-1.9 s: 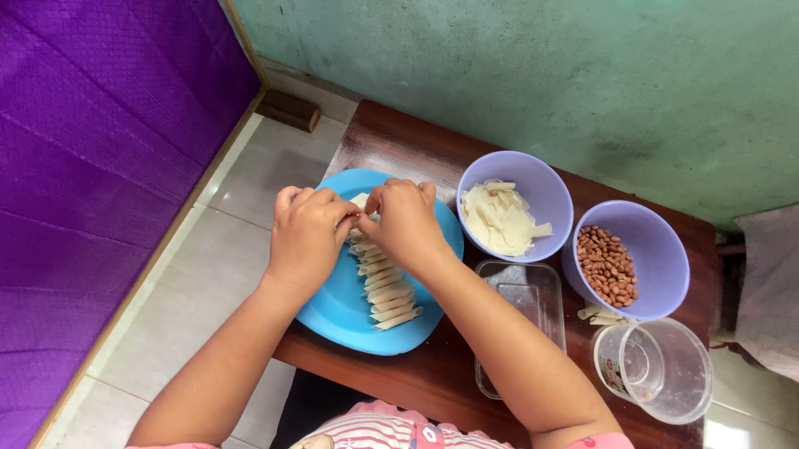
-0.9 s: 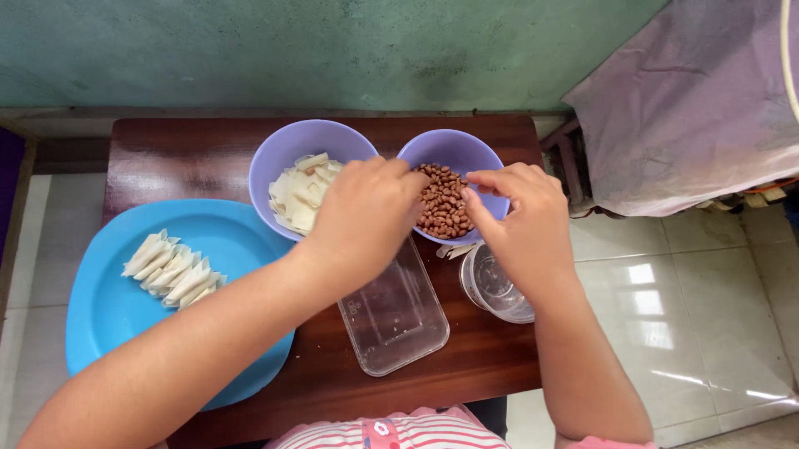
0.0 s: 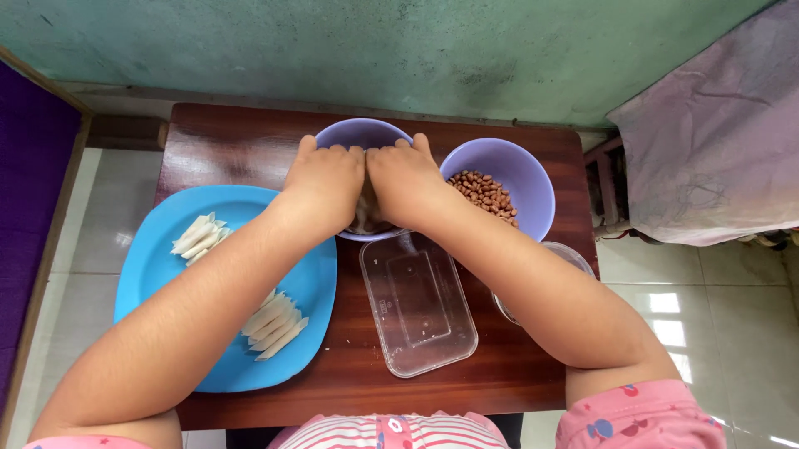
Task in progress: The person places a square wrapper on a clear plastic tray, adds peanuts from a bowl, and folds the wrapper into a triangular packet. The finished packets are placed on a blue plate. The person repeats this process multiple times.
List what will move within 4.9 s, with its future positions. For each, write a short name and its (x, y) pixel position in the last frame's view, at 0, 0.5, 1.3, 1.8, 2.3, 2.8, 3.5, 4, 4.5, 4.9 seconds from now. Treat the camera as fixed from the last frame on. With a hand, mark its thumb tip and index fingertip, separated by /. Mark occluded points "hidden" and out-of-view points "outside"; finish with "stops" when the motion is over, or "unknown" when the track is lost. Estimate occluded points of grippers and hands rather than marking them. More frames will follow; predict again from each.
pile of white wrappers: (366, 206) (367, 206) (366, 172) (358, 200) (362, 209) (359, 198) (367, 174) (368, 201) stops
left hand: (339, 194)/(349, 165) (336, 192)/(358, 151) (353, 178)/(357, 137) (329, 200)/(324, 171) (332, 194)/(340, 166) (339, 202)/(340, 173) (353, 186)/(360, 126) (347, 170)/(350, 146) (355, 173)/(354, 168) (337, 173)/(343, 139)
right hand: (376, 208)/(378, 171) (376, 216)/(383, 183) (371, 185)/(369, 146) (377, 225)/(351, 167) (364, 226)/(357, 171) (363, 218)/(356, 191) (372, 197)/(361, 140) (409, 160)/(384, 149) (388, 184)/(385, 179) (380, 173)/(369, 166)

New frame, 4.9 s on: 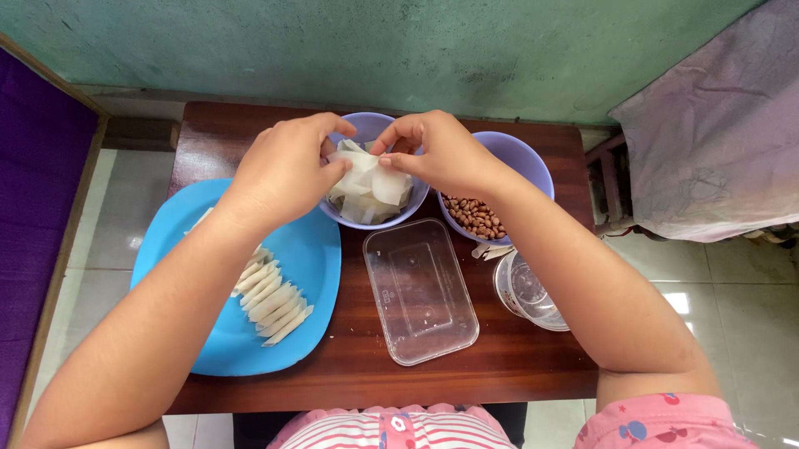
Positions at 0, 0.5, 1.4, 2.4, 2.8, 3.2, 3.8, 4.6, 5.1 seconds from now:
small white wrapper: (388, 182) (387, 186) (422, 291) (405, 328) (414, 313) (421, 309) stops
left hand: (341, 166)/(347, 133) (366, 179)/(372, 157) (415, 283)/(433, 262) (387, 335)/(409, 306) (409, 332)/(415, 306) (411, 343)/(421, 289) (408, 339)/(416, 310) (441, 194)/(444, 195) (454, 191)/(449, 196)
right hand: (382, 166)/(371, 159) (389, 175)/(370, 154) (431, 284)/(419, 243) (435, 342)/(426, 317) (425, 342)/(419, 322) (431, 335)/(425, 313) (425, 337)/(423, 315) (490, 220)/(486, 213) (484, 220)/(480, 213)

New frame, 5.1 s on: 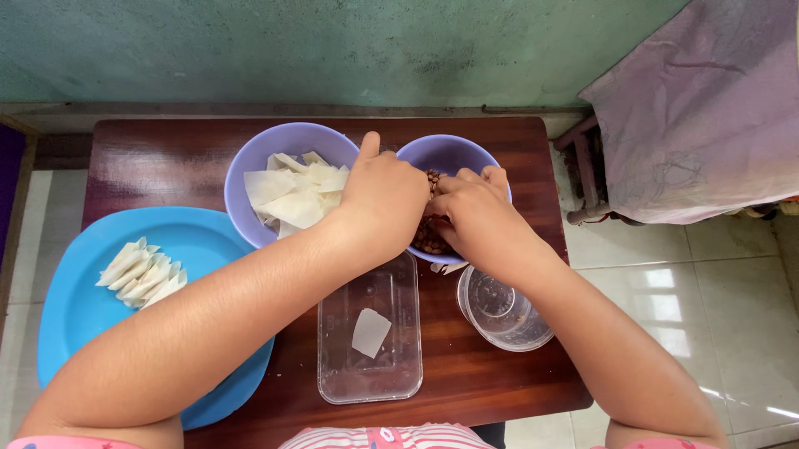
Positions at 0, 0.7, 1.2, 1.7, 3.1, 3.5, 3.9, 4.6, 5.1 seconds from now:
pinch of brown peanuts: hidden hidden hidden (424, 212) (362, 359) hidden hidden hidden hidden
left hand: (404, 202)/(399, 208) (392, 204)/(396, 206) (392, 199)/(398, 201) (410, 207)/(403, 197) (357, 355)/(358, 348) (361, 365)/(358, 352) stops
right hand: (439, 232)/(434, 225) (430, 240)/(423, 230) (416, 236)/(424, 225) (428, 220)/(425, 213) (363, 359)/(361, 351) (365, 357)/(360, 351) (365, 357)/(361, 351) (368, 365)/(357, 354) (371, 355)/(364, 348)

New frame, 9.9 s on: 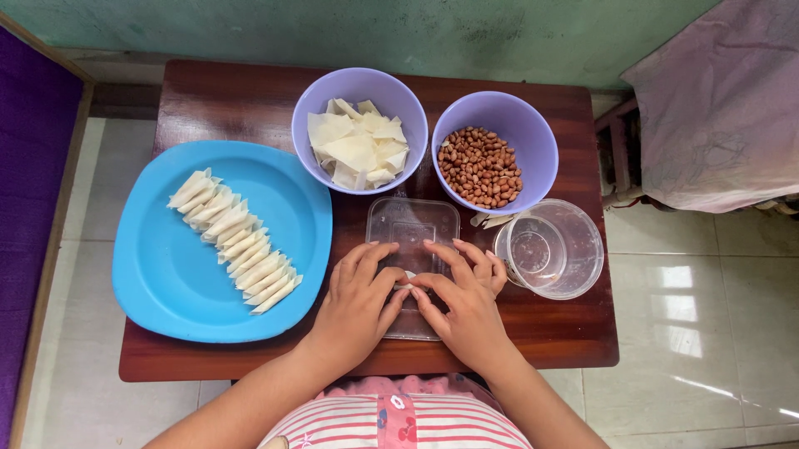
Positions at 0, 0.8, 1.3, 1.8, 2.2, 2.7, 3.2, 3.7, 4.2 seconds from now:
right hand: (415, 289)/(415, 283) (418, 289)/(416, 285) (519, 294)/(513, 267) (508, 291)/(525, 277) (592, 261)/(572, 249) (443, 290)/(417, 277) (434, 288)/(412, 279) (433, 287)/(412, 276) (412, 289)/(413, 286)

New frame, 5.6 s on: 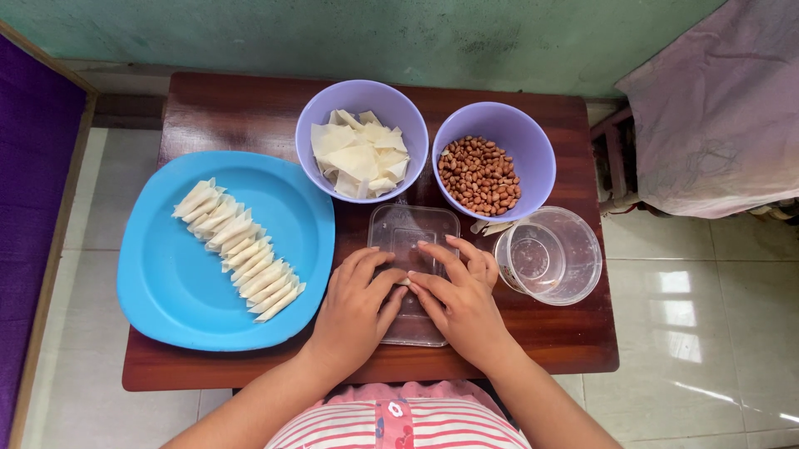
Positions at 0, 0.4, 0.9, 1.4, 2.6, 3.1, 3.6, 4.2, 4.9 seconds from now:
small white wrapper: (406, 282) (413, 282) (409, 282) (415, 282) (411, 284) (410, 287) (412, 295) (348, 327) (273, 312)
left hand: (401, 289)/(402, 276) (402, 287)/(402, 279) (401, 287)/(401, 281) (403, 287)/(404, 277) (408, 290)/(408, 276) (413, 297)/(412, 279) (410, 300)/(411, 289) (344, 337)/(348, 318) (265, 322)/(267, 318)
right hand: (413, 284)/(411, 279) (413, 289)/(411, 269) (414, 286)/(412, 281) (417, 286)/(415, 276) (417, 293)/(411, 272) (423, 291)/(418, 282) (420, 301)/(415, 289) (357, 330)/(344, 320) (278, 314)/(281, 309)

